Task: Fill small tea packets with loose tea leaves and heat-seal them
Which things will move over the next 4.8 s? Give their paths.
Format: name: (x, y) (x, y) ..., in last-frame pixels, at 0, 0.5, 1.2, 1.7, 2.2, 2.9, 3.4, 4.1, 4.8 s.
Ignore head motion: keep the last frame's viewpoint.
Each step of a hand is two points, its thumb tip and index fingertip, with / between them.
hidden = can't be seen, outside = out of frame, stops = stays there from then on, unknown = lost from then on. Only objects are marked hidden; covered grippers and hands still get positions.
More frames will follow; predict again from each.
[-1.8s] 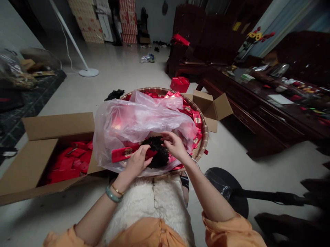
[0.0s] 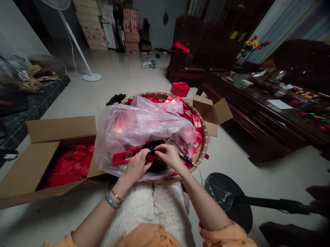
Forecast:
black corded heat sealer: (184, 156) (184, 156) (184, 156) (184, 156) (184, 156) (184, 156) (184, 156) (175, 151) (170, 151)
left hand: (149, 161)/(150, 151) (149, 160)/(149, 151) (151, 163)/(145, 145) (144, 163)/(147, 156) (149, 162)/(152, 155) (152, 161)/(153, 161) (161, 166)/(161, 159) (159, 162)/(157, 156) (161, 163)/(158, 159)
right hand: (155, 152)/(152, 149) (155, 151)/(148, 149) (159, 145)/(158, 141) (148, 163)/(149, 161) (152, 162)/(154, 161) (150, 160)/(148, 158) (152, 147)/(157, 150) (174, 154)/(177, 148) (166, 154)/(164, 148)

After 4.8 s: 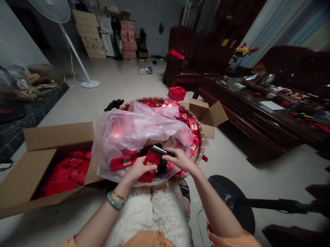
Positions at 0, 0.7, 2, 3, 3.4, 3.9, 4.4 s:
red foil tea packet: (150, 165) (149, 168) (148, 170) (148, 167) (150, 170) (148, 170) (179, 112)
black corded heat sealer: (165, 153) (161, 153) (160, 153) (172, 157) (176, 162) stops
left hand: (158, 166)/(156, 162) (159, 167)/(155, 163) (150, 153)/(156, 161) (148, 151)/(154, 161) (152, 154)/(156, 162) (153, 153)/(153, 154) (133, 154)/(133, 150)
right hand: (162, 157)/(161, 152) (159, 157)/(157, 152) (159, 157)/(158, 153) (170, 157)/(172, 153) (155, 151)/(154, 155) (157, 158)/(156, 161) (184, 123)/(187, 116)

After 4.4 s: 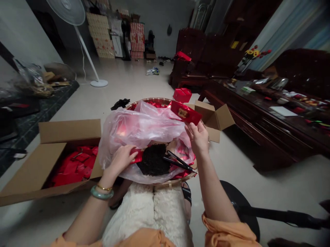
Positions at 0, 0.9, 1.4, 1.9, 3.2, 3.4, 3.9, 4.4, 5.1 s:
red foil tea packet: (134, 156) (146, 153) (147, 160) (149, 162) (148, 165) (148, 165) (148, 165) (150, 162) (152, 158)
left hand: (138, 152)/(138, 148) (140, 150)/(138, 141) (144, 155)/(150, 148) (146, 155)/(148, 150) (150, 157)/(151, 158) (150, 156)/(151, 157) (150, 157)/(151, 159) (150, 156)/(150, 159) (148, 155)/(149, 157)
right hand: (190, 125)/(193, 118) (152, 157)/(149, 152) (155, 155)/(150, 145) (156, 156)/(151, 149) (156, 157)/(153, 152) (156, 157)/(153, 152) (157, 157)/(153, 152) (156, 159)/(153, 148) (154, 159)/(151, 161)

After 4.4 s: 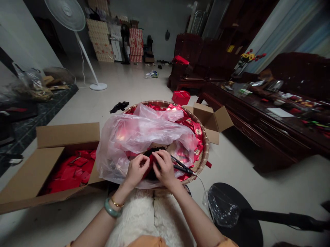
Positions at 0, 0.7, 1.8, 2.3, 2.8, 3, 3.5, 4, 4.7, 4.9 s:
red foil tea packet: (150, 165) (151, 161) (147, 161) (147, 165) (148, 166) (150, 162) (150, 167) (147, 163) (140, 159) (140, 159)
left hand: (149, 160)/(150, 162) (148, 158)/(149, 160) (134, 149)/(139, 149) (140, 150)/(143, 158) (140, 150)/(143, 157) (145, 161)/(144, 150) (146, 172)/(152, 158) (145, 167)/(149, 156) (141, 163)/(142, 152) (142, 162)/(142, 152)
right hand: (156, 162)/(152, 151) (154, 163)/(151, 164) (154, 163)/(147, 160) (159, 163)/(149, 167) (159, 160)/(148, 169) (160, 157)/(146, 167) (158, 153)/(144, 167) (166, 155)/(157, 162) (152, 180)/(147, 159) (153, 177)/(147, 163)

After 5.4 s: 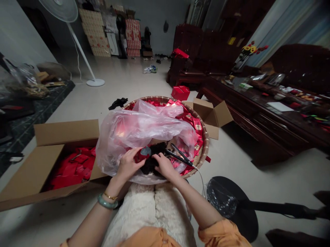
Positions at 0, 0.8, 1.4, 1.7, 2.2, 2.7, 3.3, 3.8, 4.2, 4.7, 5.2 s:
red foil tea packet: (141, 155) (143, 156) (151, 155) (153, 154) (153, 156) (151, 156) (153, 160) (146, 163) stops
handful of dark tea leaves: (156, 163) (160, 156) (164, 144) (161, 146) (158, 150) (156, 150) hidden hidden hidden hidden hidden
left hand: (143, 158)/(143, 149) (145, 159)/(145, 149) (152, 158)/(152, 148) (154, 157)/(153, 148) (154, 160)/(153, 149) (154, 158)/(152, 148) (155, 161)/(154, 148) (147, 163)/(147, 151) stops
right hand: (157, 167)/(152, 159) (164, 150)/(161, 150) (173, 137)/(168, 138) (172, 139)/(164, 138) (168, 141)/(157, 141) (166, 144)/(157, 144) (160, 150)/(154, 149) (157, 162)/(155, 149) (157, 160)/(154, 154) (157, 154)/(154, 150) (158, 153)/(154, 145)

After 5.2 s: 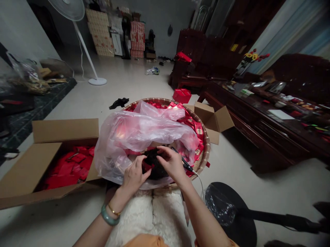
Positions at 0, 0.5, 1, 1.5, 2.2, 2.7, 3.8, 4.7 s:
black corded heat sealer: (186, 165) (186, 165) (186, 165) (186, 165) (186, 165) (186, 165) (186, 165) (178, 157)
left hand: (148, 167)/(146, 157) (148, 167)/(145, 154) (148, 167)/(145, 154) (147, 167)/(143, 154) (150, 168)/(145, 151) (149, 169)/(143, 151) (157, 171)/(153, 167) (154, 157)/(155, 159)
right hand: (158, 157)/(155, 148) (154, 158)/(148, 152) (152, 162)/(148, 155) (149, 162)/(145, 155) (152, 161)/(147, 155) (153, 170)/(150, 164) (155, 152)/(156, 154) (172, 155)/(177, 149)

